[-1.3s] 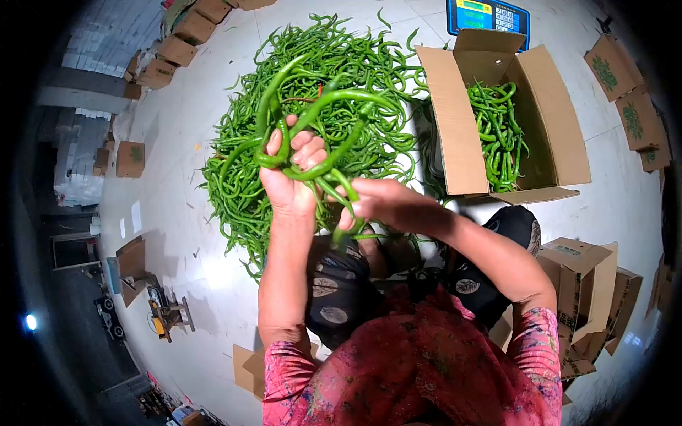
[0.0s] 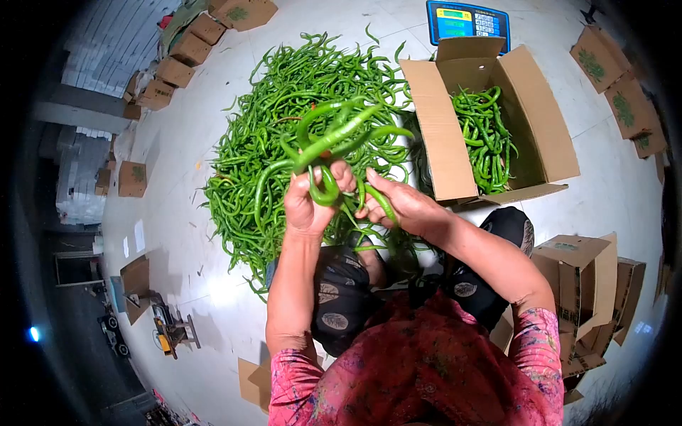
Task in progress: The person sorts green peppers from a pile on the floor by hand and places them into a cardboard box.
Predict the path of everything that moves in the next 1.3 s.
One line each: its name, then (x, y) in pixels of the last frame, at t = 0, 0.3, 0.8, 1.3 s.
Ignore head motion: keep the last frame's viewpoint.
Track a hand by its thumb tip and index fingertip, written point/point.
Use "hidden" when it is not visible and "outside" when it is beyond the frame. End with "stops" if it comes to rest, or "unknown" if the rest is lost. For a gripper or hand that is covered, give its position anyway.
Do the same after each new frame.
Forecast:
bunch of long green peppers: (328, 151) (360, 180) (331, 167) (371, 157)
left hand: (313, 174)/(326, 149) (347, 195)/(365, 177) (341, 172)/(332, 155) (386, 184)/(372, 142)
right hand: (368, 176)/(356, 200) (363, 194)/(354, 189) (366, 183)/(360, 169) (382, 159)/(368, 146)

